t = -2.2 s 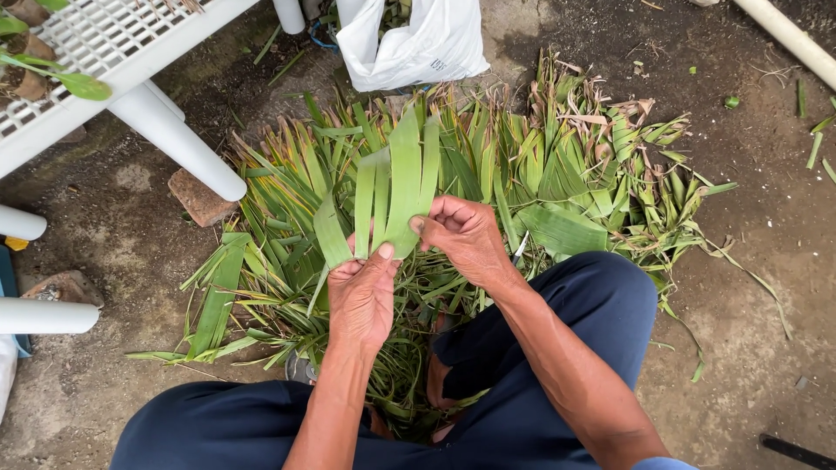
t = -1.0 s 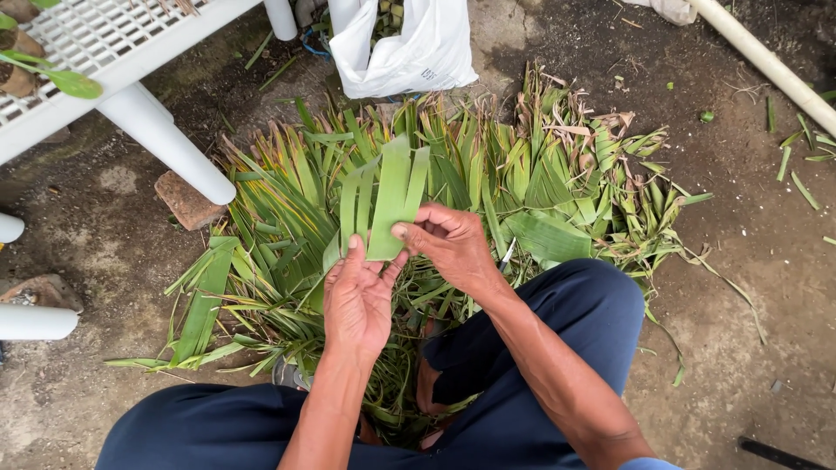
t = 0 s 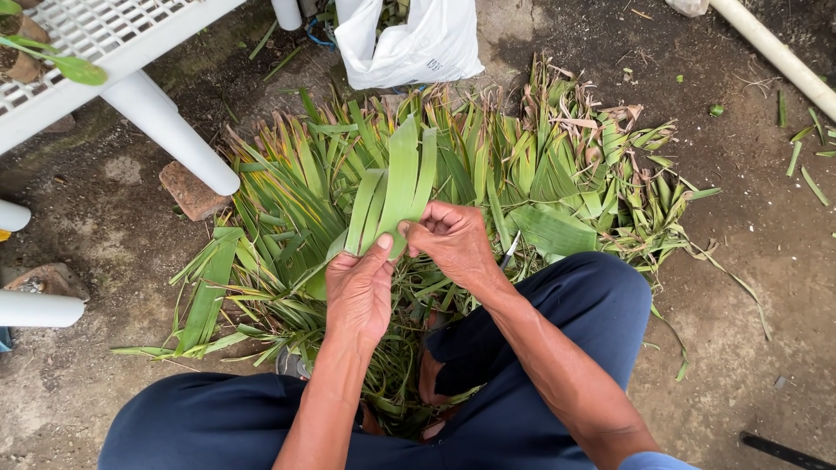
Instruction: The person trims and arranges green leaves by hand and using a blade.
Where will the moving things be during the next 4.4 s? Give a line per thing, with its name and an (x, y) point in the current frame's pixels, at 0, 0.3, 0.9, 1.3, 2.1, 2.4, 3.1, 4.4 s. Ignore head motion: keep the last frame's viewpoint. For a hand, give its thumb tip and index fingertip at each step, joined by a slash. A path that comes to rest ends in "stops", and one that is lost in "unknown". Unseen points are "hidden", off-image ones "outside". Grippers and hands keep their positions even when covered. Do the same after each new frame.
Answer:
green banana leaf piece: (388, 196) (384, 194) (381, 198) (382, 199) (373, 216) (337, 221) (309, 227) (300, 235)
bunch of green leaf strips: hidden hidden hidden hidden hidden hidden (429, 207) (466, 188)
left hand: (393, 239)/(379, 218) (389, 234)/(375, 215) (391, 236)/(379, 220) (393, 235)/(379, 217) (384, 234)/(382, 225) (357, 230)/(351, 237) (327, 244)/(335, 233) (322, 248)/(332, 239)
right hand: (403, 230)/(403, 229) (401, 227)/(401, 230) (397, 227)/(397, 230) (396, 228)/(397, 229) (464, 113)/(468, 122) (470, 156)/(460, 153) (423, 196)/(421, 197) (449, 199)/(452, 189)

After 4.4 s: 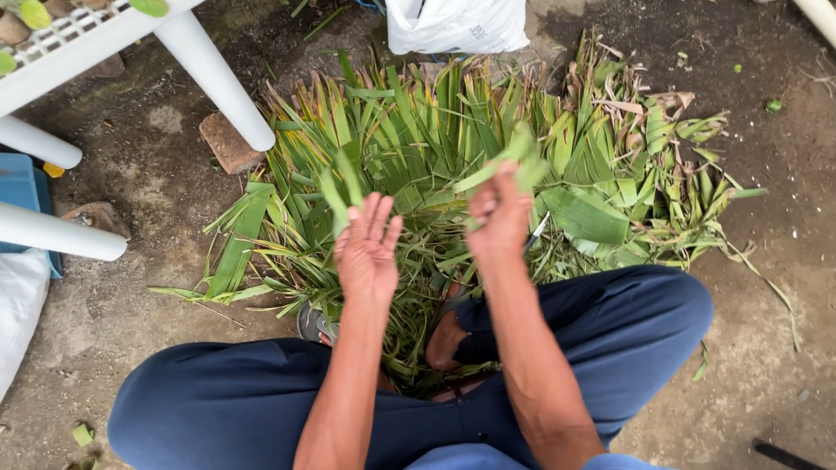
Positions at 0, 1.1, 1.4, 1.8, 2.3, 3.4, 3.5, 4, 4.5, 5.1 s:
green banana leaf piece: (340, 196) (402, 210) (348, 234) (325, 232) (350, 230) (354, 252) (353, 251) (370, 250) (372, 234) (380, 212)
bunch of green leaf strips: (509, 163) (459, 169) (482, 166) (497, 173) (478, 173) (498, 153) (503, 145) (507, 131) (521, 129) (547, 150)
left hand: (360, 210)/(370, 203) (347, 245)/(381, 225) (386, 252)/(383, 227) (375, 243)/(364, 216) (408, 247)/(402, 227) (412, 249)/(421, 234) (413, 249)/(422, 233) (408, 249)/(417, 230) (427, 244)/(425, 213) (431, 217)/(425, 204)
right hand: (491, 173)/(494, 163) (435, 208)/(437, 191) (456, 175)/(450, 177) (460, 183)/(454, 183) (436, 192)/(425, 193) (449, 185)/(453, 165) (451, 177)/(456, 158) (448, 163)/(461, 155) (455, 169)/(470, 156) (465, 163)/(469, 156)

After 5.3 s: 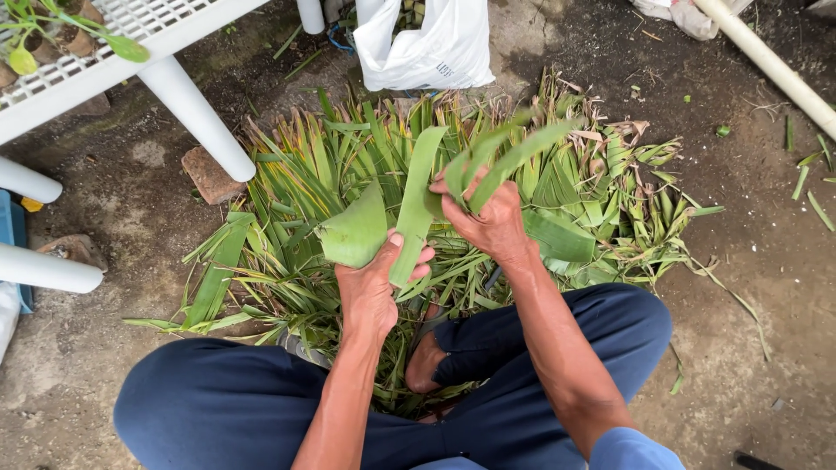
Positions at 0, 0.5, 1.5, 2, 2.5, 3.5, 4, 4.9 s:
green banana leaf piece: (355, 231) (344, 228) (322, 231) (326, 240) (334, 241) (306, 234) (342, 239) (370, 219)
bunch of green leaf strips: (494, 163) (516, 157) (467, 196) (466, 192) (441, 201) (463, 189) (449, 191) (434, 182)
left hand: (403, 235)/(397, 225) (391, 226)/(386, 218) (373, 236)/(374, 217) (369, 243)/(368, 227) (383, 247)/(383, 236) (339, 246)/(350, 229) (350, 249)/(364, 235) (364, 247)/(370, 234)
right hand: (442, 190)/(440, 189) (474, 179)/(467, 180) (423, 198)/(422, 199) (441, 194)/(440, 190) (432, 199)/(418, 212) (435, 204)/(435, 204) (433, 205)/(431, 209) (388, 231)/(390, 230)

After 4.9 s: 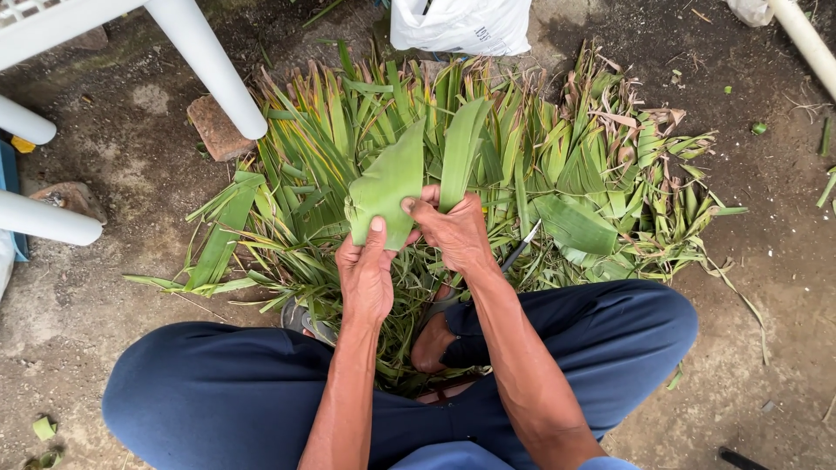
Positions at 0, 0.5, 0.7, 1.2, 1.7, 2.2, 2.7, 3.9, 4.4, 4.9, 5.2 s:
green banana leaf piece: (388, 189) (385, 190) (384, 189) (385, 183) (366, 195) (364, 198) (340, 200) (386, 184) stops
bunch of green leaf strips: (460, 154) (456, 154) (458, 156) (464, 137) (436, 168) (448, 177) (513, 124) (443, 155) (440, 157) (441, 161) (439, 164)
left hand: (379, 220)/(386, 206) (380, 220)/(384, 206) (379, 219)/(381, 205) (377, 219)/(383, 203) (366, 218)/(376, 203) (354, 228)/(372, 226) (347, 221)/(359, 232) (389, 221)/(387, 206) (387, 218)/(384, 210) stops
right hand: (405, 203)/(407, 203) (403, 206)/(402, 208) (404, 209)/(403, 212) (408, 191)/(410, 187) (402, 195)/(407, 198) (393, 206)/(399, 206) (462, 153)/(469, 153) (410, 188)/(408, 198) (403, 208)/(405, 203) (403, 211)/(401, 209) (399, 213)/(396, 208)

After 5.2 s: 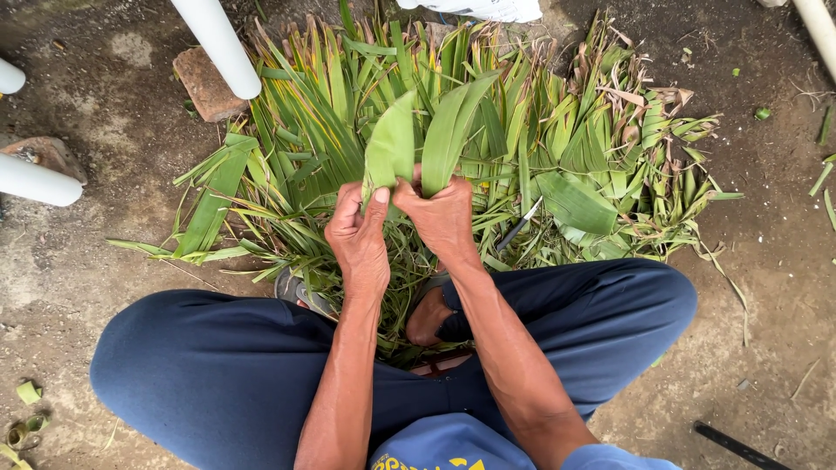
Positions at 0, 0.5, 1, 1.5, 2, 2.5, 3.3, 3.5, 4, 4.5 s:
green banana leaf piece: (389, 150) (367, 167) (346, 170) (336, 179) (217, 232) hidden hidden hidden hidden hidden
bunch of green leaf strips: (448, 134) (522, 98) (454, 155) (439, 167) (550, 132) (751, 103) outside outside outside (758, 160)
long frayed banana leaf: (366, 98) (366, 98) (366, 98) (366, 98) (366, 98) (366, 98) (366, 98) (603, 82) (537, 98) (396, 128)
left hand: (386, 191)/(387, 183) (366, 193)/(369, 187) (346, 196)/(351, 194) (334, 201)/(349, 197) (198, 227)/(204, 225) unknown
right hand: (402, 185)/(400, 180) (463, 111)/(458, 108) (403, 173)/(404, 174) (389, 191)/(395, 194) (528, 131)/(519, 132) (697, 99)/(701, 106) outside outside (813, 196)/(778, 211) (710, 149)/(690, 166)

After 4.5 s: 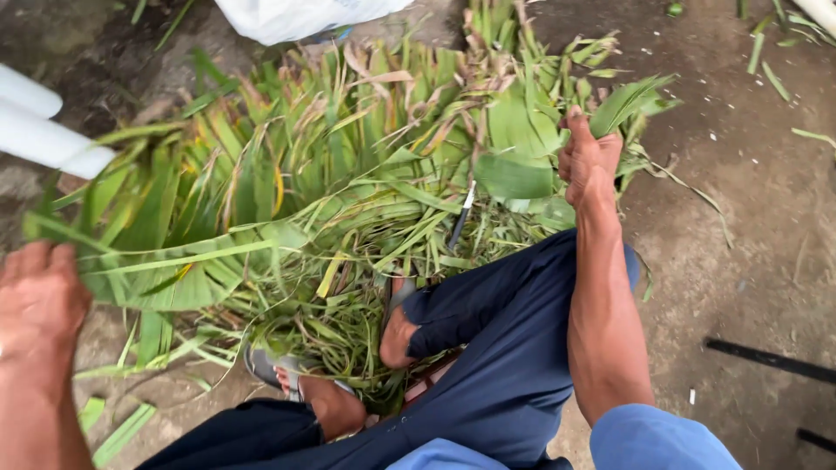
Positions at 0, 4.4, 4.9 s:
bunch of green leaf strips: (624, 104) (434, 150) (371, 170)
long frayed banana leaf: (248, 202) (102, 303) (102, 303)
broad split banana leaf: hidden (289, 212) (301, 191)
left hand: (63, 275)/(67, 259) (12, 267)/outside (246, 313)/(241, 275)
right hand: (575, 109)/(565, 130) (428, 174)/(443, 193) (349, 196)/(354, 203)

